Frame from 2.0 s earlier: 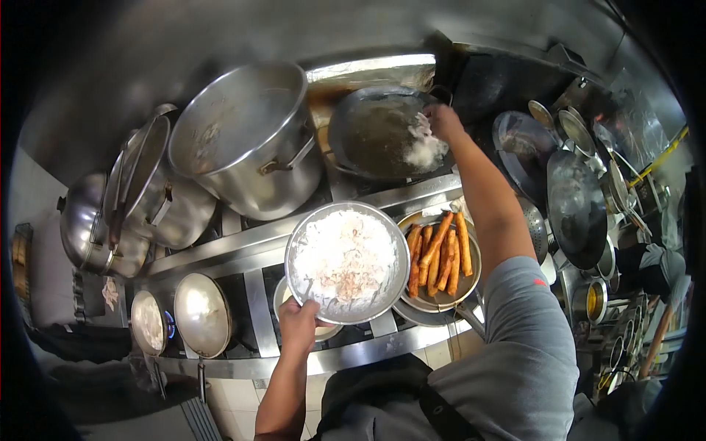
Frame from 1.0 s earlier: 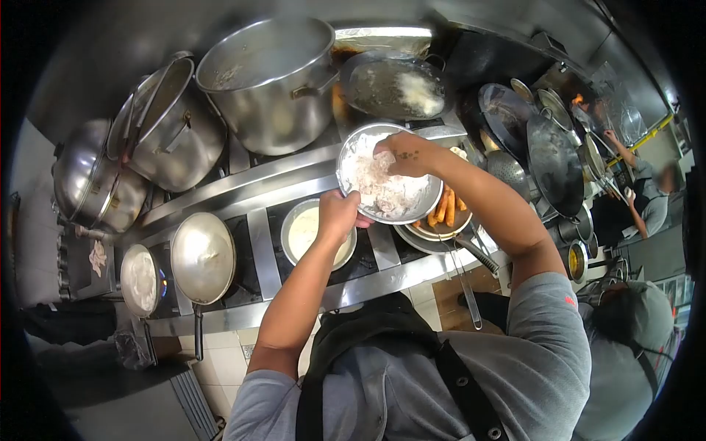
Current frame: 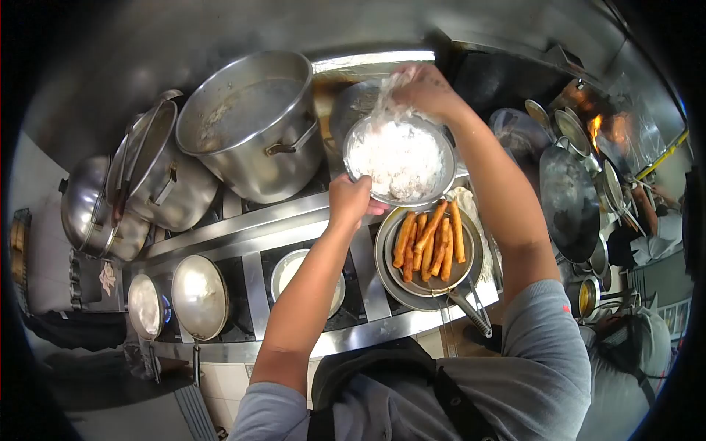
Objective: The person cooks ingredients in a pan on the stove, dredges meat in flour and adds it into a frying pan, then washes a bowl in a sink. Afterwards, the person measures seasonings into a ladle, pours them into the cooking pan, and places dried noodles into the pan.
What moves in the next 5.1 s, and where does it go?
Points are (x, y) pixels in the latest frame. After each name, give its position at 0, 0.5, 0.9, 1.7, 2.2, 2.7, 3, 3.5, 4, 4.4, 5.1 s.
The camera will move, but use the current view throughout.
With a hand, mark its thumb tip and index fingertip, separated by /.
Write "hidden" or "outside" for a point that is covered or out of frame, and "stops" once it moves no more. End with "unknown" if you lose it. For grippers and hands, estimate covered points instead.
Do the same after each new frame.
steel mixing bowl: (398, 158) (373, 192) (338, 243) (338, 257) (347, 238) (379, 170) (388, 152) (356, 201) (329, 255) (318, 275) (356, 239)
handful of floured meat: (392, 94) (411, 118) (397, 135) hidden hidden hidden hidden hidden hidden hidden hidden
handful of floured meat: (399, 180) (399, 180) (399, 180) (338, 253) (337, 260) (371, 182) (402, 95) (397, 117) hidden hidden hidden
left hand: (369, 176)/(367, 180) (344, 214)/(344, 213) (309, 272)/(311, 262) (308, 278)/(314, 272) (310, 260)/(316, 252) (348, 190)/(350, 191) (359, 169)/(359, 175) (325, 229)/(328, 224) (299, 284)/(306, 272) (289, 302)/(295, 290) (324, 271)/(326, 259)
right hand: (393, 93)/(391, 79) (407, 109)/(408, 108) (394, 106)/(400, 99) (340, 280)/(340, 239) (355, 277)/(327, 250) (382, 184)/(370, 170) (401, 96)/(394, 84) (396, 91)/(396, 83) (359, 243)/(361, 233) (359, 263)/(354, 253) (373, 221)/(369, 218)

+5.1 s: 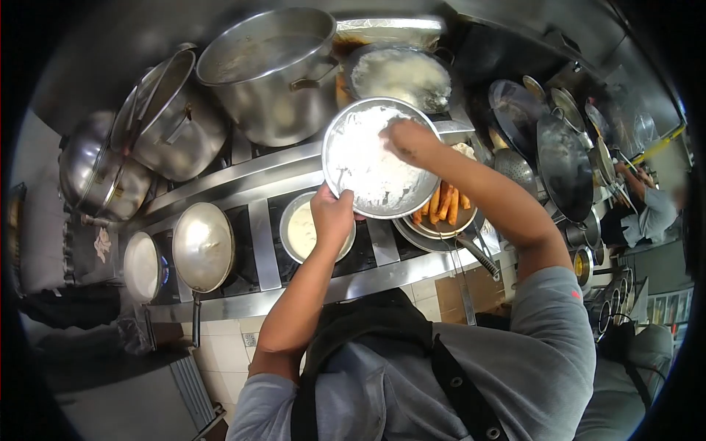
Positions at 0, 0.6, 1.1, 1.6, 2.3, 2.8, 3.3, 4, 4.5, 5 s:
steel mixing bowl: (382, 158) (390, 159) (178, 344) (126, 358) (116, 330) (122, 325) (113, 327) (84, 245) (81, 227) (85, 231)
chrome faucet lever: hidden hidden hidden hidden hidden hidden hidden (70, 205) (80, 192) (79, 193)
left hand: (350, 187)/(350, 178) (360, 181)/(361, 178) (184, 376)/(180, 363) (136, 372)/(136, 366) (119, 340)/(110, 340) (127, 326)/(125, 321) (109, 333)/(108, 331) (82, 256)/(84, 255) (78, 237)/(80, 236) (83, 240)/(83, 237)
right hand: (395, 146)/(391, 144) (422, 84)/(421, 81) (374, 18)/(356, 16) (113, 317)/(116, 321) (91, 296)/(99, 295) (81, 288)/(89, 286) (73, 295)/(82, 291) (78, 218)/(79, 222) (86, 191)/(87, 189) (92, 238)/(95, 234)

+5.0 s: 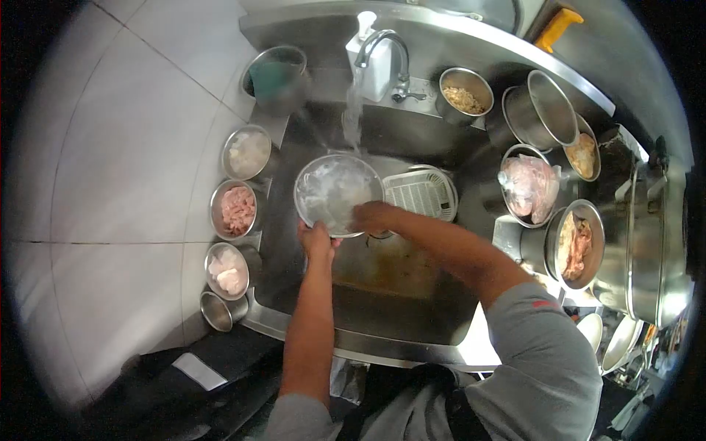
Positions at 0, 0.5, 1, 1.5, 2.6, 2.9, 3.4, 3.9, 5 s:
steel mixing bowl: (339, 195) (355, 191) (335, 205) (358, 163) (352, 202) (356, 195) (357, 197) (351, 197) (425, 371)
left hand: (325, 218)/(317, 206) (337, 216)/(327, 205) (314, 219)/(310, 213) (320, 160)/(327, 163) (337, 230)/(337, 227) (338, 220)/(340, 221) (352, 225)/(353, 223) (331, 221)/(322, 207) (402, 392)/(409, 374)
right hand: (351, 217)/(351, 204) (340, 216)/(340, 213) (350, 225)/(348, 219) (342, 178)/(342, 174) (350, 218)/(348, 209) (359, 195)/(358, 189) (374, 195)/(378, 189) (403, 124)/(402, 111) (500, 386)/(501, 364)

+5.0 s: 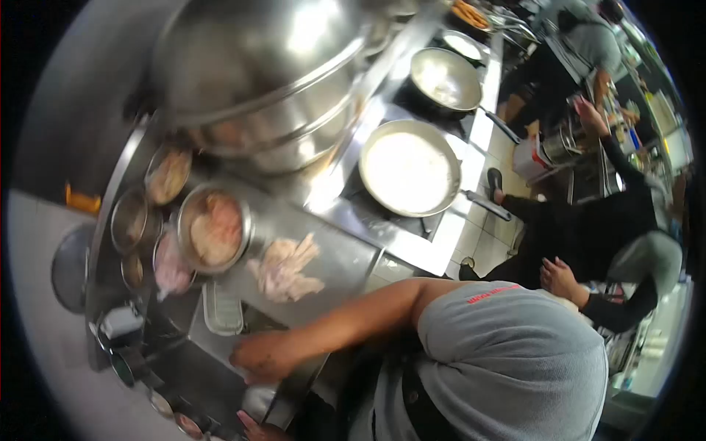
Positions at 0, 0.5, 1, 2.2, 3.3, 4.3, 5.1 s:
steel mixing bowl: (259, 399) (272, 396) (269, 324) (562, 196) (580, 205) (578, 225) (554, 222)
left hand: (259, 421)/(239, 414) (298, 369)/(269, 373) (270, 412)/(251, 422) (537, 204)/(534, 198) (555, 187)/(545, 185) (557, 191)/(544, 187) (546, 211)/(540, 204)
right hand: (257, 379)/(251, 364) (569, 195)/(563, 205) (547, 270)/(544, 273) (582, 221)/(572, 226) (582, 233)/(575, 232) (575, 248)/(568, 249) (559, 249)/(555, 250)

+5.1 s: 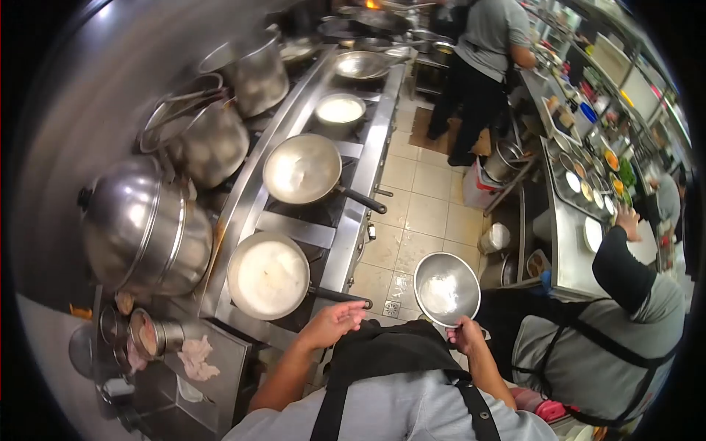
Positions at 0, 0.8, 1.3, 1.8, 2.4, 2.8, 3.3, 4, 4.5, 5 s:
steel mixing bowl: (447, 289) (429, 298) (416, 298) (414, 299) (419, 297) (444, 293) (503, 330) (605, 308) hidden hidden
left hand: (355, 312)/(361, 300) (329, 375)/(329, 373) (308, 369)/(311, 369) (310, 369)/(313, 369) (313, 368)/(316, 369) (318, 361)/(320, 362) (337, 315)/(334, 316) (515, 308)/(506, 301) (539, 308)/(530, 308) (526, 290)/(523, 290)
right hand: (456, 319)/(452, 321) (441, 307)/(439, 312) (432, 308)/(427, 315) (429, 307)/(427, 314) (433, 305)/(430, 310) (455, 310)/(451, 314) (501, 346)/(496, 347) (597, 304)/(592, 305) (583, 295)/(579, 296) (526, 308)/(523, 313)

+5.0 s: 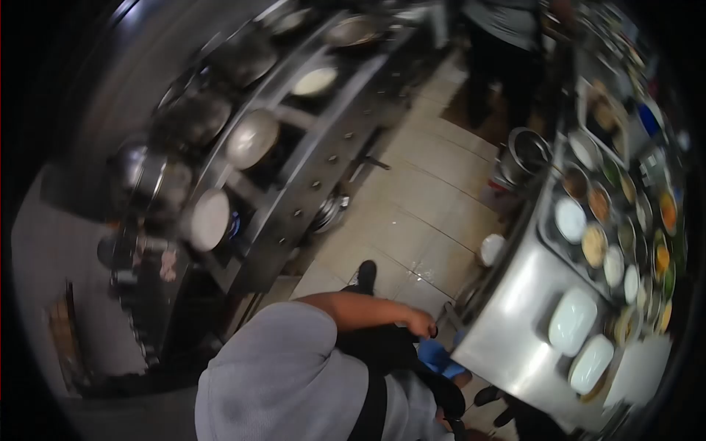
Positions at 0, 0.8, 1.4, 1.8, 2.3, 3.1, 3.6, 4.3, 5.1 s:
long-handled steel ladle: hidden hidden (161, 96) (144, 86) (263, 102) (434, 200) (525, 241) (572, 261) (596, 274)
small metal spoon: hidden hidden hidden hidden hidden (601, 245) (591, 255) (604, 256) (602, 282)
left hand: (424, 336)/(429, 333) (253, 180)/(260, 177) (240, 210)/(246, 213) (211, 203)/(218, 204) (268, 163)/(279, 151) (354, 259)/(374, 251) (443, 325)/(454, 303) (518, 321)/(524, 305) (552, 325)/(555, 308)
right hand: (439, 355)/(436, 358) (300, 87)/(308, 87) (174, 106)/(172, 104) (160, 107)/(166, 107) (243, 175)/(251, 170) (628, 249)/(621, 253) (626, 277)/(619, 271) (640, 288)/(635, 280) (632, 306)/(626, 299)

